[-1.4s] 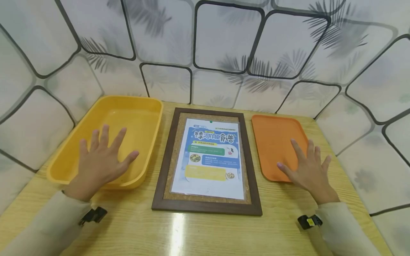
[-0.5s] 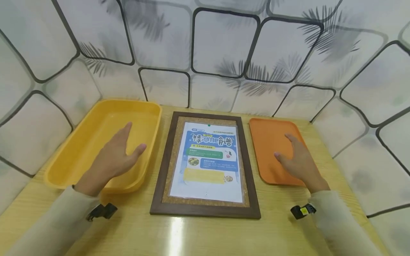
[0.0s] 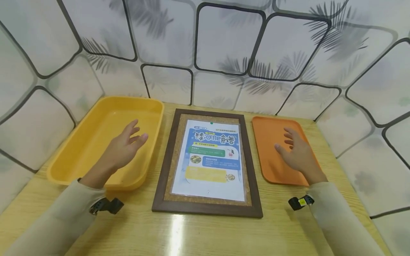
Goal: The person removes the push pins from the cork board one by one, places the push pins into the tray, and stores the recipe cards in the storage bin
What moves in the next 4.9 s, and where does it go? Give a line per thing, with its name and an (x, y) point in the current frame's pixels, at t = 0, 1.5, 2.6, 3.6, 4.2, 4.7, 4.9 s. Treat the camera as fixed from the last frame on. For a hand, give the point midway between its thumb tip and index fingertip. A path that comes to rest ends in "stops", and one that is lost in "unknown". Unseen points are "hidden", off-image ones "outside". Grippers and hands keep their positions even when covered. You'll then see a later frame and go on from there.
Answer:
left hand: (143, 127) (163, 133) (172, 139) (175, 144) (179, 149) stops
right hand: (279, 136) (261, 123) (252, 118) (237, 119) (228, 118) (223, 120) (220, 122)

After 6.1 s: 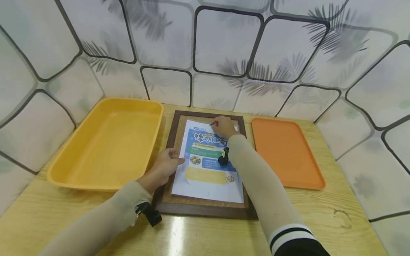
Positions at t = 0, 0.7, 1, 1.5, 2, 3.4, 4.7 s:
left hand: (180, 153) (177, 163) stops

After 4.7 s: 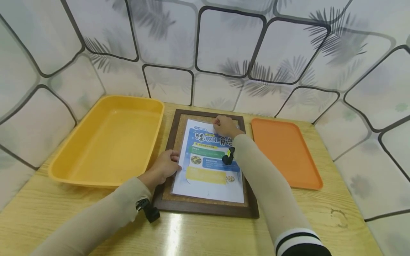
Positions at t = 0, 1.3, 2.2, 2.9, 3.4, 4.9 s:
laminated blue and white recipe card: (209, 158) (210, 154) (205, 141) (196, 133) (187, 126) (151, 118)
left hand: (179, 161) (180, 155) (173, 144) (163, 137) (153, 133) (116, 126)
right hand: (214, 125) (224, 122) (237, 119) (244, 119) (251, 119) (264, 125)

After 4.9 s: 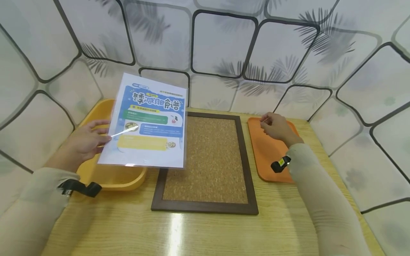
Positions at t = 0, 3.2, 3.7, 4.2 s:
laminated blue and white recipe card: (149, 119) (111, 132) hidden hidden
left hand: (114, 128) (72, 138) unknown
right hand: (259, 123) (279, 144) (279, 145) unknown

